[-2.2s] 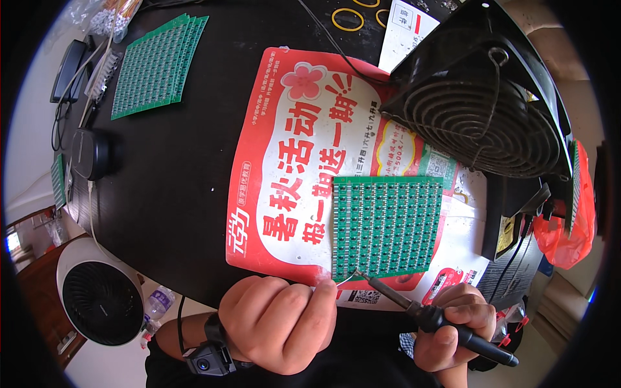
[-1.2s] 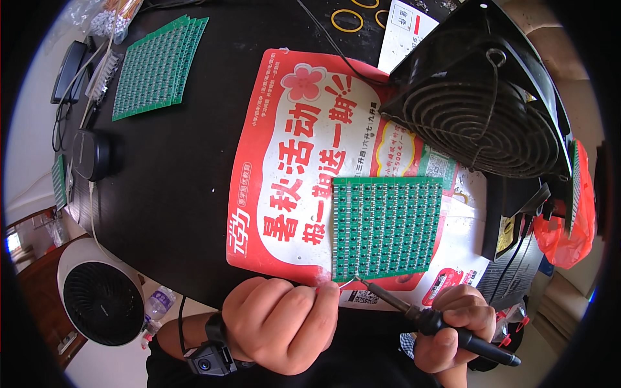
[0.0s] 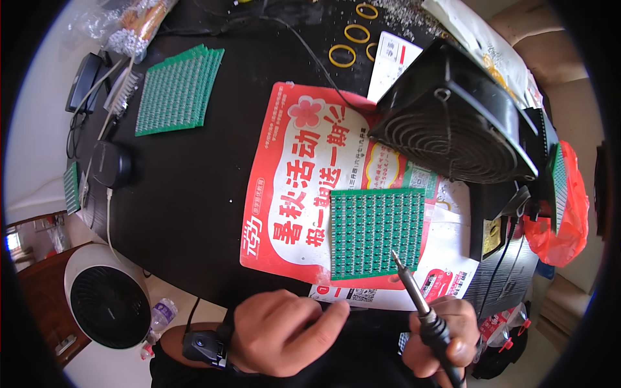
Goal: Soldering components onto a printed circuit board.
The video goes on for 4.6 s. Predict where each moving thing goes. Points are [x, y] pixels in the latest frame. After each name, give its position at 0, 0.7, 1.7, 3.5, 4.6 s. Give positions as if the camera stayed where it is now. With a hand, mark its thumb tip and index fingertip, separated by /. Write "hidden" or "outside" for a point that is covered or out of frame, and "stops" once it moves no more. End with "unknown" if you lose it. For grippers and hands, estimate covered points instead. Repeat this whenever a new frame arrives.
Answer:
black-handled soldering iron: [434, 330] [390, 343] [514, 242] [396, 278] [394, 282]
thin silver solder wire: [357, 308] hidden [306, 234] [314, 235] [319, 231]
left hand: [320, 311]/[339, 308] [336, 363]/[342, 359] [254, 257]/[256, 247] [275, 259]/[270, 250] [276, 264]/[280, 242]
right hand: [430, 357]/[438, 342] [356, 366]/[365, 374] [503, 266]/[525, 255] [382, 312]/[416, 279] [385, 311]/[410, 284]

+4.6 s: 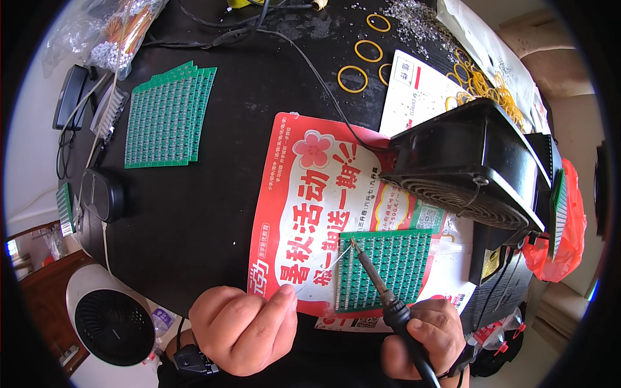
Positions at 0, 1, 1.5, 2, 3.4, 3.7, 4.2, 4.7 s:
black-handled soldering iron: [397, 315] [396, 319] [394, 323] [392, 324] [388, 330] [386, 334] [385, 337] [384, 338]
thin silver solder wire: [324, 271] [327, 269] [327, 272] hidden [331, 278] stops
right hand: [386, 339]/[412, 320] [384, 341]/[412, 323] [385, 345]/[410, 331] [380, 344]/[406, 332] [382, 347]/[408, 337] [381, 352]/[404, 344] [381, 354]/[403, 347] [379, 356]/[402, 350]

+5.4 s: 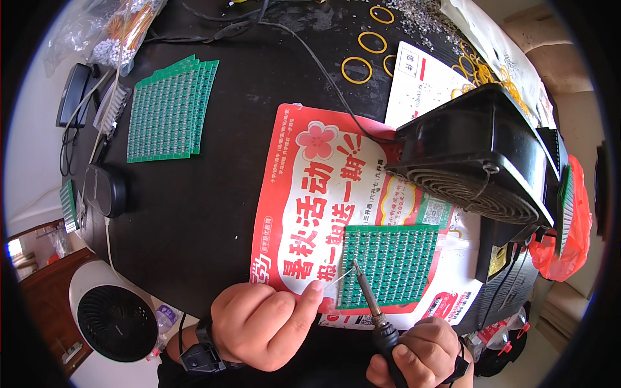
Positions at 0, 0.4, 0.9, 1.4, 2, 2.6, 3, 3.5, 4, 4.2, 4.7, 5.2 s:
black-handled soldering iron: [386, 337] [387, 342] [386, 344] [386, 346] [446, 351] [458, 362] [427, 363] [406, 336] [388, 340] [385, 341] stops
thin silver solder wire: [339, 278] [342, 280] [343, 281] [344, 281] [311, 303] [391, 385] [355, 378] [305, 293] [316, 302] [318, 302] [318, 297] [319, 297]
left hand: [300, 298]/[317, 283] [308, 298]/[319, 285] [315, 298]/[320, 286] [312, 297]/[321, 285] [279, 315]/[282, 307] [356, 376]/[372, 383] [312, 373]/[320, 368] [256, 310]/[258, 304] [260, 320]/[262, 313] [263, 319]/[266, 312] [267, 318]/[267, 310] [269, 317]/[274, 309]
right hand: [380, 357]/[404, 350] [380, 361]/[400, 356] [380, 361]/[401, 356] [380, 362]/[399, 359] [434, 371]/[461, 364] [405, 384]/[438, 387] [388, 382]/outside [386, 359]/[416, 343] [370, 356]/[399, 349] stops

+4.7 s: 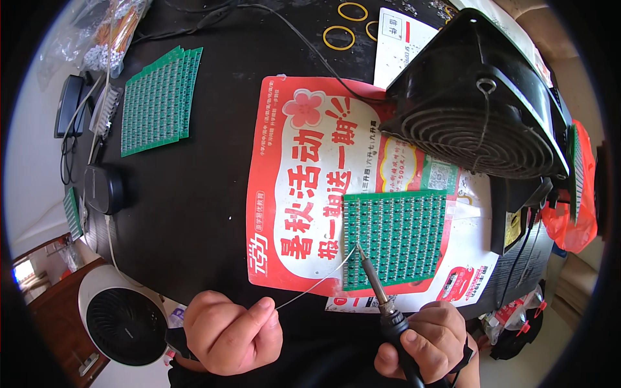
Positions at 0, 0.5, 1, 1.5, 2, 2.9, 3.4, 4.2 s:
black-handled soldering iron: [394, 326] [392, 326] [392, 330] [390, 332] [388, 338] stops
thin silver solder wire: [320, 281] [322, 281] [324, 284] [328, 285] [332, 288] [334, 287] stops
left hand: [268, 307]/[266, 298] [271, 307]/[274, 296] [276, 308]/[280, 298] [282, 311]/[287, 298] [288, 312]/[291, 302] [291, 310]/[299, 300] [294, 305]/[302, 297] [295, 305]/[306, 298]
right hand: [384, 344]/[412, 338] [384, 341]/[412, 336] [383, 349]/[409, 342] [384, 349]/[408, 344] [379, 355]/[403, 352] [376, 358]/[400, 351] [378, 355]/[398, 352] [379, 357]/[403, 355]

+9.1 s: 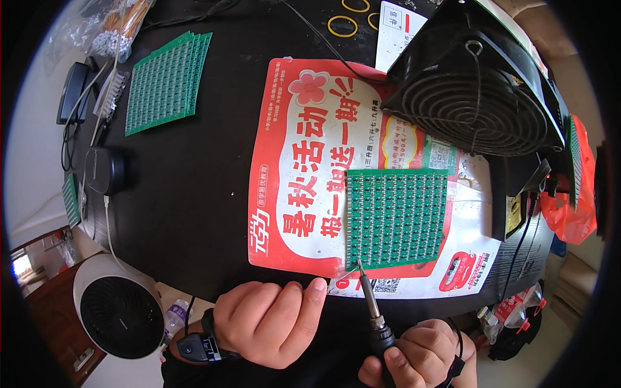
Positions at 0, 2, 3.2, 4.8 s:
black-handled soldering iron: [382, 339] [388, 339] [435, 318] [435, 314]
right hand: [375, 351]/[394, 352] [381, 357]/[405, 355] [449, 335]/[458, 317] [449, 330]/[457, 312]

